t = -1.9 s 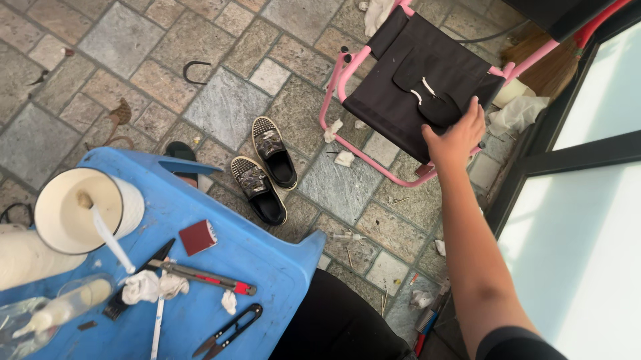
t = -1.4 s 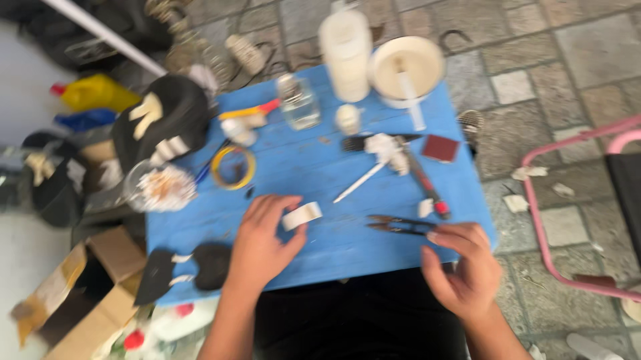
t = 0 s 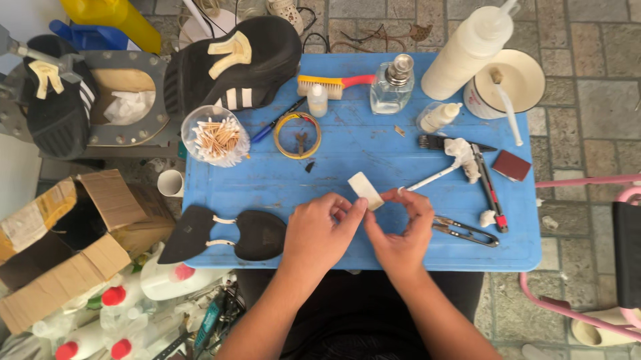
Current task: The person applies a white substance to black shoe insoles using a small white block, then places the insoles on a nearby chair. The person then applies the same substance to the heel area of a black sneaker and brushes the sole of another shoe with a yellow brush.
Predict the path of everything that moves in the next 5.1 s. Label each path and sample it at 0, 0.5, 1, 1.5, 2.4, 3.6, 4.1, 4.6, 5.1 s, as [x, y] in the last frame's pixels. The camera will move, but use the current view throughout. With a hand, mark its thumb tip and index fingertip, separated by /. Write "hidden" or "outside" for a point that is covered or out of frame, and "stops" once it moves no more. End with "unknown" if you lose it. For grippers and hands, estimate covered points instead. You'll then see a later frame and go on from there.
small white sponge block: [366, 190] [343, 191] [354, 186] [363, 179] [356, 175] [363, 180] stops
small squeeze bottle with nozzle: [440, 116] [440, 116] [440, 116] [440, 116] [447, 108] [406, 161] stops
crumpled white tissue: [462, 156] [462, 156] [454, 151] [452, 157] hidden [454, 130] stops
left hand: [365, 201]/[348, 209] [356, 199]/[332, 204] [358, 195]/[343, 182] [363, 189]/[354, 171] [358, 185]/[347, 166] [365, 191]/[357, 174] stops
right hand: [367, 211]/[403, 191] [406, 227]/[424, 201] [455, 172]/[460, 150] [448, 164]/[459, 165] [435, 118]/[459, 109] [411, 174]/[405, 154] [416, 171]/[403, 153] stops

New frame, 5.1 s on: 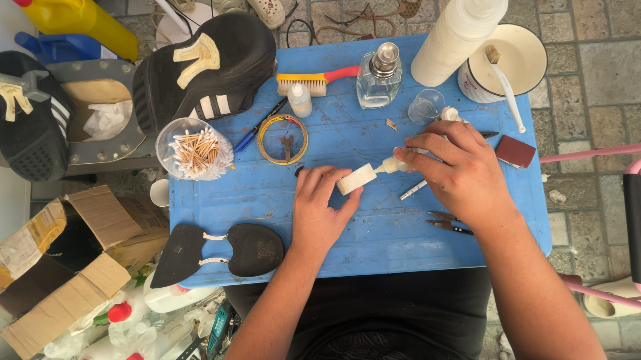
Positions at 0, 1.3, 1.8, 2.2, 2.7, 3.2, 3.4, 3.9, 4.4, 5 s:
small white sponge block: [356, 179] [356, 180] [354, 178] [354, 177] [354, 181] [357, 187] [360, 186] [359, 182] [365, 170] [392, 159]
small squeeze bottle with nozzle: [399, 163] [397, 158] [399, 160] [443, 103] [433, 98] [436, 104] stops
left hand: [360, 190]/[348, 173] [360, 191]/[348, 172] [358, 189]/[346, 172] [358, 188]/[345, 171] [359, 193]/[344, 173] [367, 196]/[338, 188] [370, 195]/[344, 188] [373, 190]/[345, 189] [380, 185]/[351, 182] [272, 244]/[240, 242]
right hand: [417, 165]/[399, 151] [408, 162]/[398, 145] [410, 166]/[401, 148] [425, 118]/[452, 95] [424, 110]/[452, 82] [385, 202]/[392, 199] [380, 197]/[380, 196] [379, 187]/[386, 185] [370, 178]/[379, 176] [400, 174]/[403, 153]

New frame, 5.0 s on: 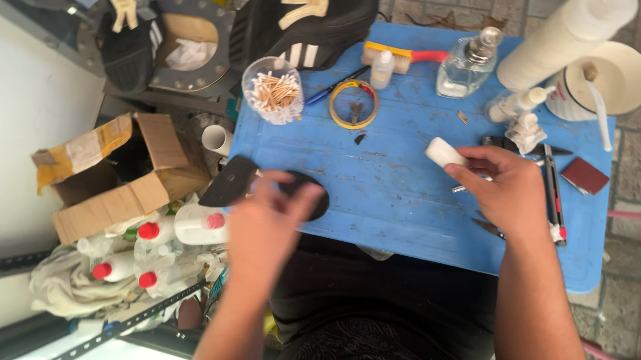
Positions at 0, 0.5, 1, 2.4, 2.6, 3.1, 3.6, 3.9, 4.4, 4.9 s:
small white sponge block: [446, 155] [454, 154] [477, 164] [428, 177] [453, 176] [390, 184] [390, 185] [452, 180] [393, 182] [389, 184]
black two-piece insole with white strips: [260, 187] [260, 179] [309, 165] [358, 185] [357, 185] [356, 185] [356, 185] [357, 183] [354, 182] [357, 177]
left hand: [310, 199]/[280, 189] [221, 170]/[210, 176] [326, 132]/[323, 123] [351, 208]/[359, 177] [350, 207]/[358, 176] [352, 205]/[355, 172] [346, 201]/[355, 173] [347, 200]/[352, 172] [351, 201]/[348, 173] [355, 196]/[349, 169]
right hand: [449, 171]/[459, 152] [457, 168]/[467, 144] [476, 181]/[490, 157] [435, 190]/[435, 171] [451, 191]/[459, 168] [396, 198]/[397, 177] [400, 199]/[401, 178] [451, 194]/[457, 172] [401, 195]/[399, 174] [398, 197]/[399, 174]

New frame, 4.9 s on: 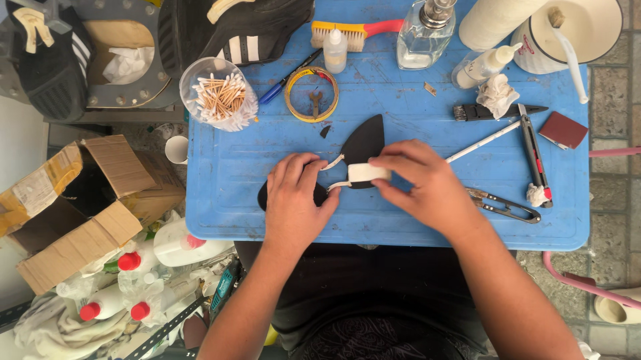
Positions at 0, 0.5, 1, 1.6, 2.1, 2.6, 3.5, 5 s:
small white sponge block: [369, 172] [394, 160] [412, 158] [396, 152] [391, 162] [385, 169] [378, 149] [448, 152]
black two-piece insole with white strips: [334, 172] [334, 172] [334, 172] [333, 172] [334, 173] [340, 173] [344, 173] [343, 184]
left hand: [336, 190]/[324, 164] [337, 191]/[325, 165] [337, 191]/[325, 165] [335, 193]/[323, 165] [318, 214]/[306, 157] [321, 220]/[311, 156] [325, 220]/[310, 157] [337, 250]/[307, 174]
right hand: [380, 184]/[376, 160] [403, 176]/[400, 152] [417, 172]/[415, 151] [402, 165]/[400, 142] [393, 178]/[388, 153] [393, 181]/[385, 162] [386, 160]/[378, 142] [447, 165]/[462, 145]

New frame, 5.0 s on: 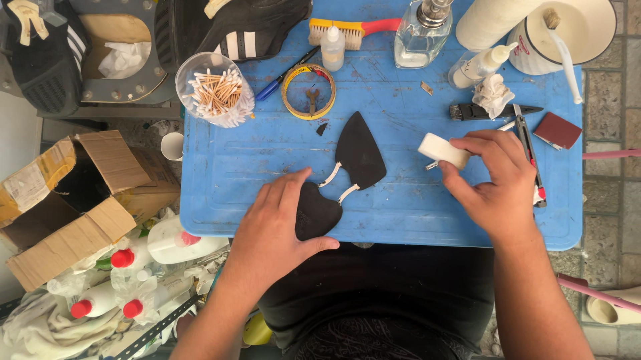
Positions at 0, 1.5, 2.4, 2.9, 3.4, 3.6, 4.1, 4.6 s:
small white sponge block: [444, 151] [392, 165] [315, 187] [330, 170] [345, 168] [326, 178] [328, 171] [362, 171]
black two-piece insole with white strips: [339, 182] [367, 151] [372, 177] stops
left hand: [332, 247]/[303, 171] [370, 225]/[325, 170] [316, 216]/[303, 179] [313, 215]/[302, 182] [314, 216]/[301, 182] [313, 218]/[304, 176] stops
right hand: [443, 165]/[457, 144] [402, 178]/[397, 153] [328, 190]/[316, 179] [347, 181]/[335, 166] [360, 180]/[347, 162] [344, 186]/[332, 169] [347, 184]/[338, 167] [374, 186]/[368, 166]

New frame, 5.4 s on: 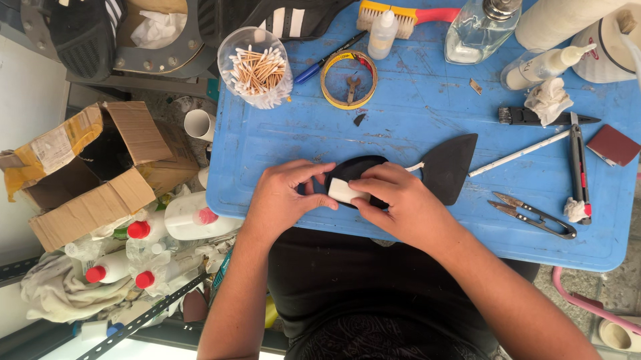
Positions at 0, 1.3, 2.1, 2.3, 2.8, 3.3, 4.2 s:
small white sponge block: [347, 191] [357, 175] [397, 203] [381, 190] [363, 184] [406, 185] [341, 181]
right hand: [358, 207]/[353, 186] [368, 193]/[362, 173] [411, 214]/[403, 199] [397, 206]/[389, 186] [382, 197]/[372, 179] [407, 197]/[398, 178] [357, 186]/[349, 176]

